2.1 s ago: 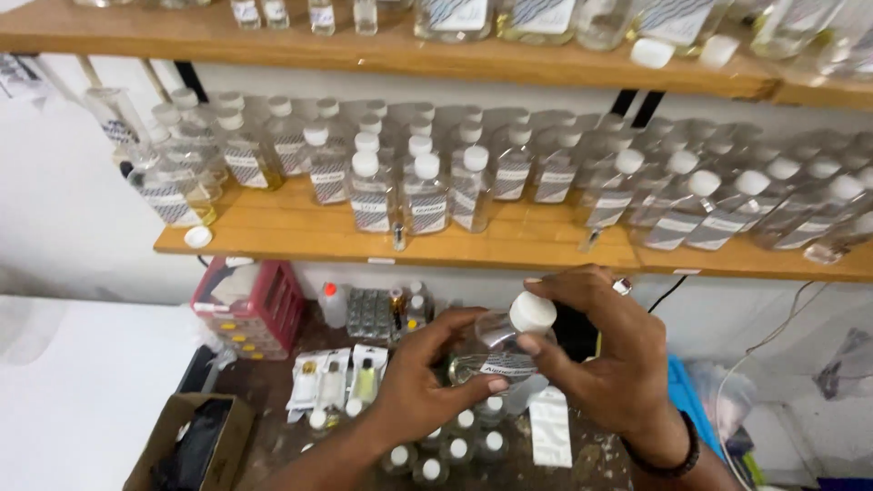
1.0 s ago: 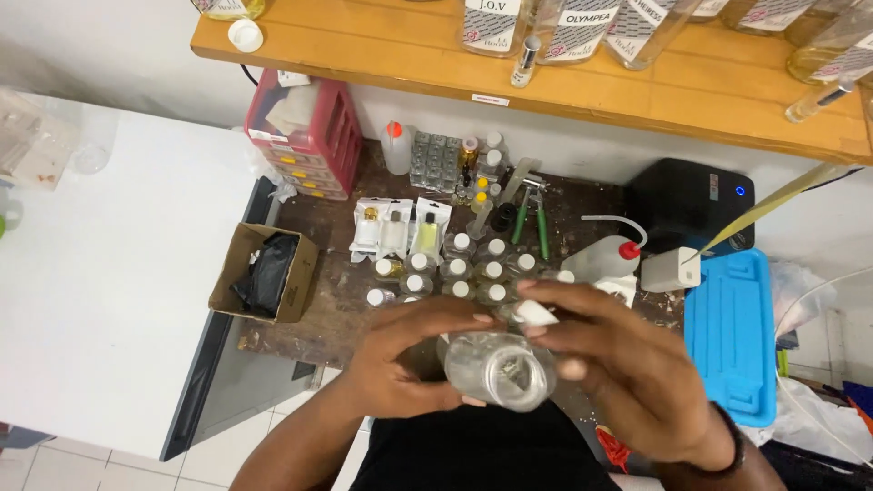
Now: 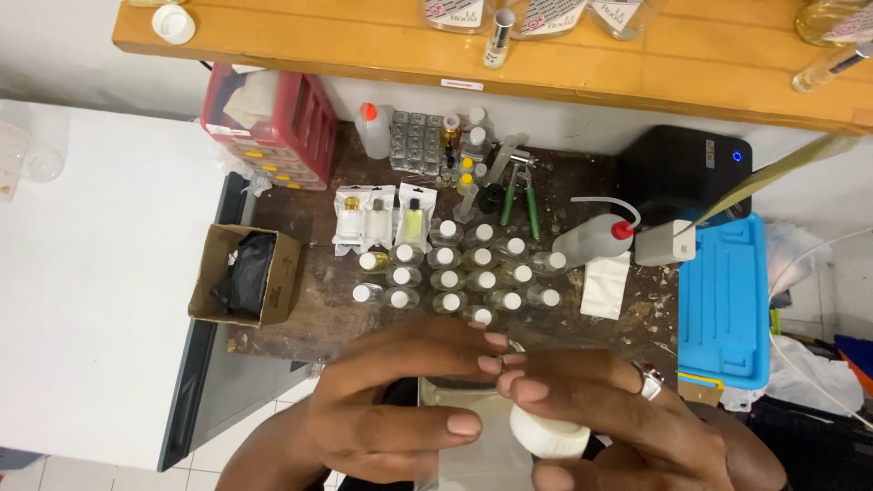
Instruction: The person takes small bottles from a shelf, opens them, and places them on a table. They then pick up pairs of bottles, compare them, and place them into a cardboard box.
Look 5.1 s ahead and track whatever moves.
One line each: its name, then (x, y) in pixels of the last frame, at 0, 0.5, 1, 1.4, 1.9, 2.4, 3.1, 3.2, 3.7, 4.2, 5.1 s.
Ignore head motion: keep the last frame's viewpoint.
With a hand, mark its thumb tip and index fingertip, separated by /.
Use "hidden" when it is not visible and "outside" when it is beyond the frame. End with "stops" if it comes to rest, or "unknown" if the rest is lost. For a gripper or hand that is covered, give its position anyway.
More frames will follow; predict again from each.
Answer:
clear Aigner Black bottle: (473, 436) (512, 447) (482, 446) (497, 360) (485, 289) (485, 310) (477, 287) (480, 290) (485, 312) (505, 349) (488, 379)
white screw cap: (548, 431) (613, 437) (567, 452) (543, 317) (532, 248) (510, 262) (512, 270) (518, 276) (519, 279) (532, 348) (496, 375)
left hand: (438, 461)/(470, 423) (469, 487)/(520, 437) (448, 473)/(480, 442) (481, 378)/(479, 309) (480, 315)/(472, 257) (482, 321)/(478, 270) (481, 313)/(476, 269) (481, 308)/(479, 269) (486, 328)/(485, 294) (506, 362)/(507, 330) (488, 391)/(486, 359)
right hand: (551, 489)/(516, 385) (618, 473)/(583, 384) outside/(532, 403) (535, 397)/(541, 337) (515, 298)/(526, 250) (518, 286)/(497, 277) (498, 279)/(515, 257) (496, 275)/(519, 264) (505, 283)/(524, 297) (510, 335)/(536, 348) (489, 391)/(499, 358)

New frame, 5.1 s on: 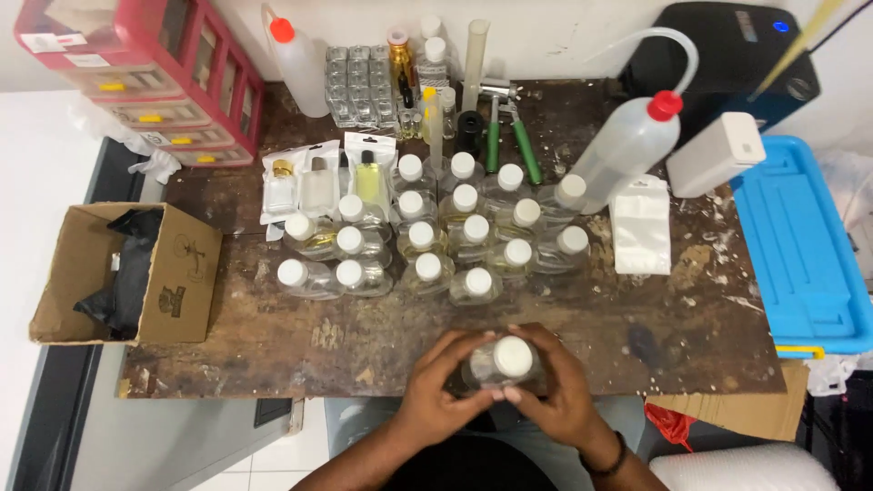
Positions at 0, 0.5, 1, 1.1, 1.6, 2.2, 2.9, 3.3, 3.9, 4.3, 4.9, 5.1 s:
clear Aigner Black bottle: (499, 366) (437, 336) (425, 345) (424, 347) (427, 342) (423, 342) (427, 338) (427, 340) (421, 337) stops
white screw cap: (513, 357) (436, 294) (421, 301) (421, 302) (424, 295) (421, 294) (423, 288) (422, 290) (413, 287) stops
clear Aquamarine bottle: (476, 289) (476, 289) (476, 289) (476, 289) (476, 289) (476, 289) (476, 289) (476, 289) (475, 291) (473, 306) (475, 313) (475, 314)
left hand: (503, 386)/(492, 332) (425, 353)/(414, 314) (413, 359)/(401, 313) (412, 359)/(399, 312) (410, 356)/(401, 307) (408, 363)/(401, 308) (414, 360)/(402, 304) (415, 362)/(404, 305) (409, 358)/(396, 303) (407, 356)/(393, 303) stops
right hand: (504, 386)/(513, 330) (451, 355)/(468, 315) (441, 364)/(451, 324) (440, 366)/(450, 324) (445, 361)/(453, 319) (444, 361)/(452, 319) (448, 355)/(455, 315) (452, 356)/(458, 319) (468, 314)/(505, 289) (479, 320)/(493, 302) stops

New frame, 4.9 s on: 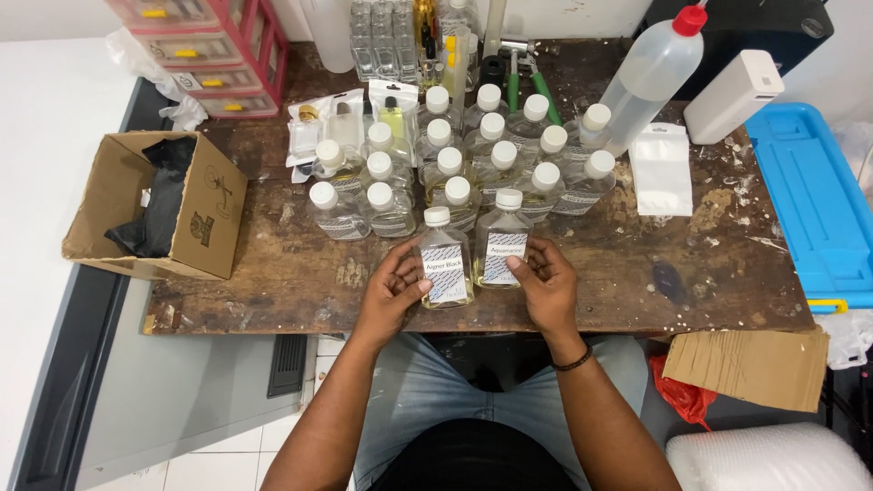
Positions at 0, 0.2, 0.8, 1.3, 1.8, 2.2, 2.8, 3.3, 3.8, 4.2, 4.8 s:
clear Aigner Black bottle: (443, 266) (444, 267) (430, 266) (430, 264) (436, 266) (431, 268) (429, 267) (377, 287) (253, 304) (241, 301) (214, 279)
white screw cap: (436, 215) (437, 217) (421, 215) (425, 219) (438, 220) (436, 228) (430, 228) (382, 260) (248, 282) (237, 279) (206, 250)
clear Aquamarine bottle: (503, 247) (503, 248) (513, 250) (510, 249) (505, 254) (504, 257) (504, 259) (433, 279) (305, 281) (286, 275) (248, 272)
left hand: (432, 286)/(420, 237) (431, 285)/(419, 236) (404, 277)/(410, 239) (428, 288)/(412, 231) (454, 296)/(416, 229) (445, 290)/(407, 233) (444, 290)/(407, 236) (396, 306)/(357, 259) (281, 310)/(228, 290) (267, 311)/(206, 294) (242, 288)/(195, 285)
right hand: (509, 255)/(517, 237) (510, 254)/(517, 237) (538, 251)/(520, 233) (523, 261)/(517, 222) (484, 281)/(523, 230) (482, 276)/(528, 235) (477, 286)/(521, 240) (431, 302)/(459, 265) (334, 291)/(332, 253) (301, 302)/(315, 242) (254, 300)/(267, 231)

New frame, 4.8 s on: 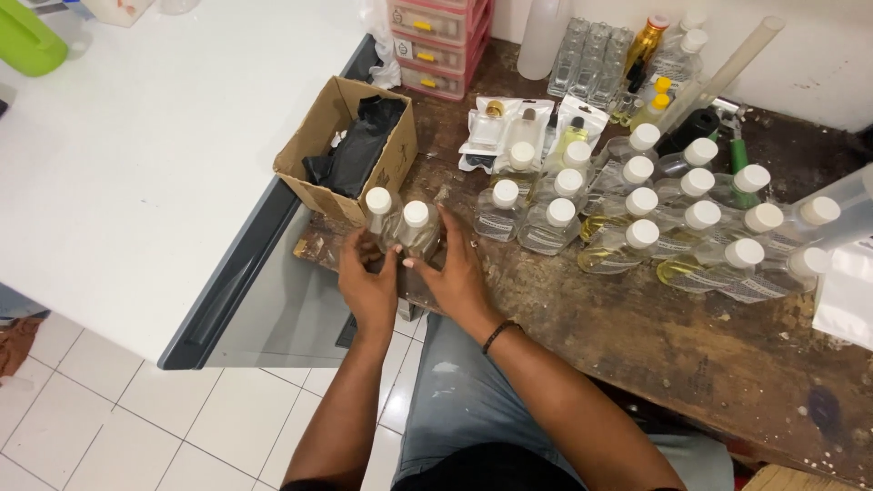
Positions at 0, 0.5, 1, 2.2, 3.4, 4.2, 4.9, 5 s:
clear Aigner Black bottle: (381, 229) (376, 224) hidden (374, 212) stops
clear Sweet Love bottle: (498, 214) (498, 214) (498, 214) (504, 217) (586, 314) (587, 326) (575, 320) (574, 320)
clear white-capped bottle with pink logo: (548, 230) (548, 230) (548, 230) (548, 234) (663, 345) (655, 352) (636, 346) (632, 346)
left hand: (397, 246)/(363, 228) (390, 251)/(365, 232) (471, 175)/(470, 148) (511, 219)/(532, 193) (620, 288)/(623, 256) (634, 295)/(636, 272) (620, 290)/(624, 266) (617, 289)/(622, 265)
right hand: (408, 261)/(443, 204) (404, 256)/(440, 199) (498, 215)/(496, 196) (558, 232)/(571, 211) (731, 313)/(736, 295) (708, 309)/(712, 292) (680, 306)/(682, 288) (677, 306)/(679, 288)

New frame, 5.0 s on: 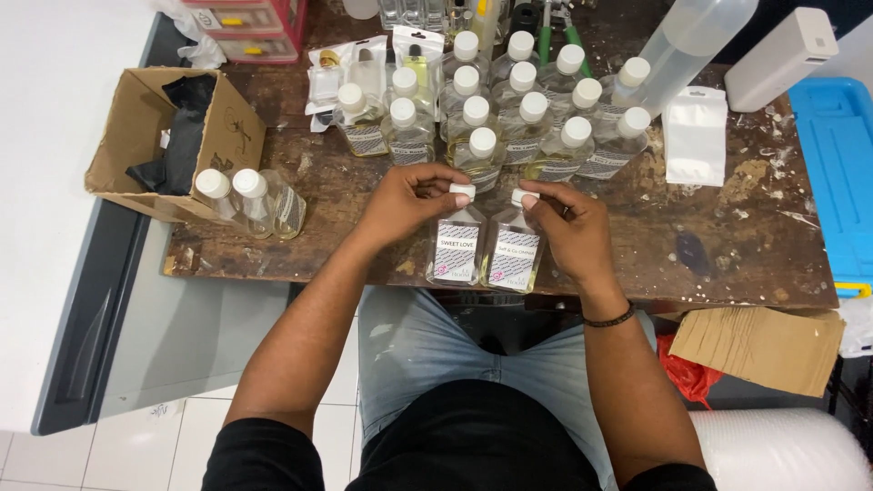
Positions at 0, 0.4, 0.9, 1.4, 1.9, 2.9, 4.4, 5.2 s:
clear Sweet Love bottle: (457, 245) (440, 235) (324, 156) (264, 134) (231, 139) hidden (238, 145) (238, 145)
clear white-capped bottle with pink logo: (514, 251) (495, 244) (376, 201) (299, 179) (274, 160) (269, 156) (284, 153) (284, 153)
left hand: (466, 201)/(466, 177) (447, 200)/(444, 169) (329, 142)/(324, 114) (259, 127)/(249, 117) (235, 135)/(231, 119) (217, 131)/(219, 122) (448, 216)/(448, 197) (468, 227)/(467, 213)
right hand: (524, 200)/(521, 182) (500, 205)/(502, 184) (381, 186)/(348, 174) (312, 158)/(272, 152) (281, 140)/(246, 137) (272, 145)/(252, 136) (508, 227)/(501, 203) (521, 235)/(517, 212)

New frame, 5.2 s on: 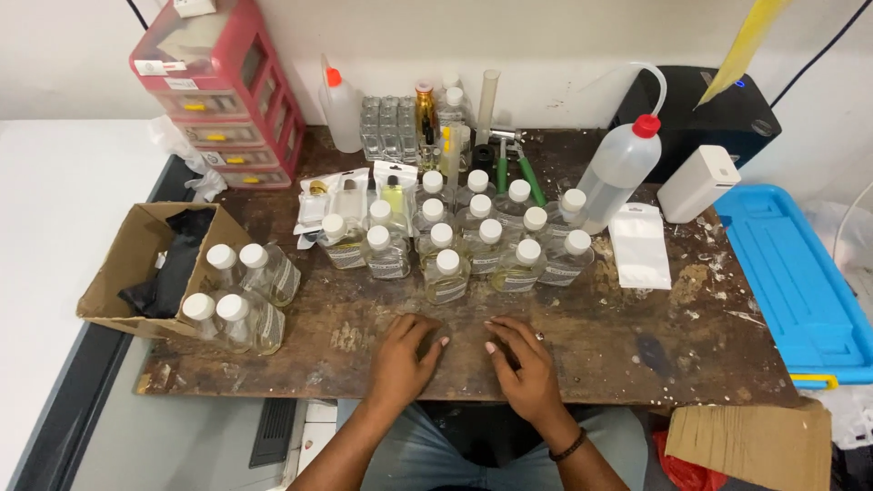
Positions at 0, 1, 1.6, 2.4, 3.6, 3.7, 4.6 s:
clear white-capped bottle with striped label: (446, 280) (446, 280) (448, 280) (454, 292) stops
clear white-capped bottle with striped label: (518, 269) (518, 269) (520, 270) (500, 303) stops
left hand: (442, 340)/(440, 326) (440, 337)/(435, 328) (446, 308)/(423, 279) (446, 314)/(432, 285) (445, 321)/(433, 287) (444, 321)/(434, 287) (442, 313)/(434, 285)
right hand: (491, 348)/(486, 325) (490, 346)/(486, 323) (514, 283)/(546, 255) (505, 315)/(517, 276) (504, 323)/(527, 270) stops

